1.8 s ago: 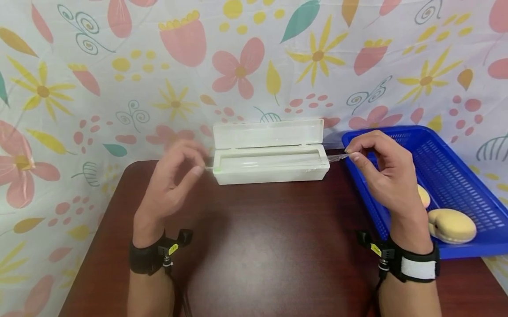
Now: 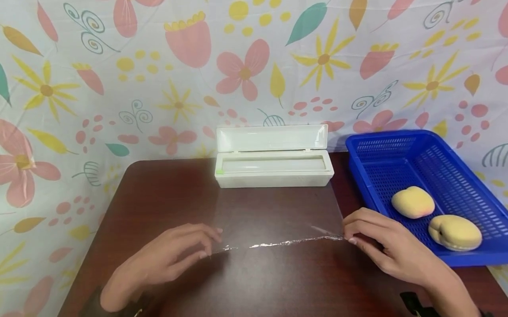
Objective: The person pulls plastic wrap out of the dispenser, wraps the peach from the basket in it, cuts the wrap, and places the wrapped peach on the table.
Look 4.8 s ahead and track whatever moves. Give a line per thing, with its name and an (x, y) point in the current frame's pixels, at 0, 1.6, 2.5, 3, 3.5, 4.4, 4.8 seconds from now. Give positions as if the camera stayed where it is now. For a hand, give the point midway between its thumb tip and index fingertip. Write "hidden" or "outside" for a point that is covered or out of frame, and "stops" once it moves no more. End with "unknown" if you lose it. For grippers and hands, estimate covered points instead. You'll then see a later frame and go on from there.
clear plastic wrap sheet: (279, 212) (277, 174) (274, 156) (274, 153) (275, 152) stops
left hand: (216, 256) (202, 176) (198, 136) (197, 132) (197, 129) (193, 124) (190, 124)
right hand: (355, 241) (368, 163) (364, 131) (364, 127) (366, 125) (371, 119) (375, 117)

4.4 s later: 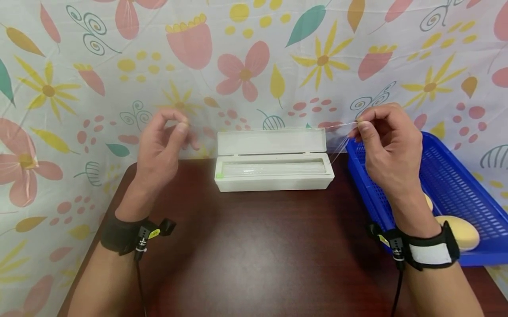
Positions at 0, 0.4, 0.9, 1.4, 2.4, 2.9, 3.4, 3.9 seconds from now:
clear plastic wrap sheet: (273, 150) (273, 149) (275, 150) (275, 154) (275, 198) (277, 228) (277, 239) (276, 239)
left hand: (193, 124) (191, 124) (187, 124) (182, 130) unknown

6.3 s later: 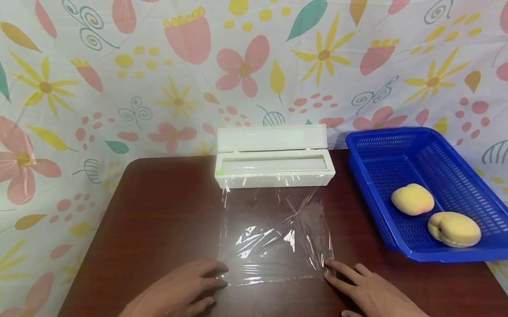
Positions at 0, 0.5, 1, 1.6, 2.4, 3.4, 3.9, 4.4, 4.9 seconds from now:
yellow peach with pink blush: (413, 199) (413, 199) (413, 199) (413, 199) (413, 201) (410, 199) (412, 200) (426, 188) (410, 184)
left hand: (229, 294) (226, 293) (225, 292) (225, 260) (232, 257) (255, 243) (265, 235) (275, 235) (278, 231)
right hand: (339, 295) (337, 293) (336, 284) (362, 250) (411, 197) (412, 199) (415, 201) (431, 189) (411, 188)

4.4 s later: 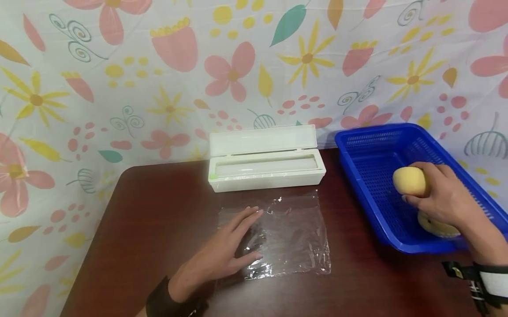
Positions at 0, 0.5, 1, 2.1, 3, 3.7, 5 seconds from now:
yellow peach with pink blush: (411, 181) (393, 177) (353, 189) (298, 215) (279, 227) (273, 219) (270, 219)
left hand: (268, 234) (271, 231) (273, 231) (281, 227) (282, 227) (278, 223) (270, 223)
right hand: (417, 182) (397, 182) (358, 196) (310, 225) (295, 233) (289, 224) (285, 218)

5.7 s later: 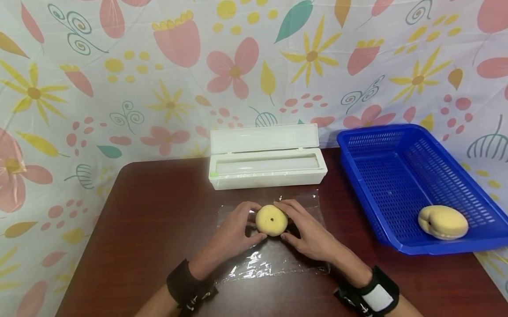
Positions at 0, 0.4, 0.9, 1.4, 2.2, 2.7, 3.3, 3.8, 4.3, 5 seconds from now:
yellow peach with pink blush: (271, 220) (272, 220) (271, 219) (271, 217) (271, 216) (270, 210) (270, 209) (277, 251) stops
left hand: (271, 224) (271, 224) (271, 222) (270, 220) (269, 219) (267, 214) (266, 213) (263, 219) (256, 250) (246, 270)
right hand: (285, 220) (285, 220) (285, 218) (287, 216) (288, 215) (290, 214) (290, 213) (294, 216) (299, 238) (309, 255)

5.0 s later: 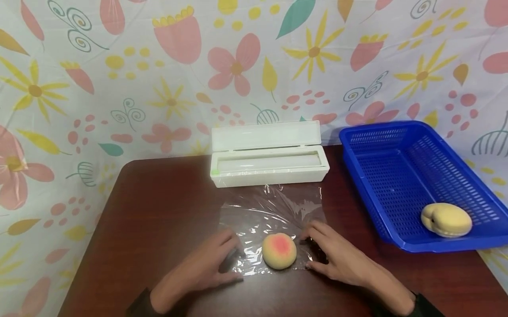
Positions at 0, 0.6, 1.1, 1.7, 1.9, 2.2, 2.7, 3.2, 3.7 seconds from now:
yellow peach with pink blush: (279, 251) (279, 251) (279, 251) (278, 250) (278, 251) (278, 249) (276, 237) (272, 220) (269, 204)
left hand: (248, 267) (247, 273) (267, 250) (278, 251) (278, 252) (278, 250) (276, 237) (271, 219) (269, 204)
right hand: (311, 253) (314, 260) (301, 245) (294, 249) (293, 249) (294, 248) (293, 235) (290, 218) (287, 204)

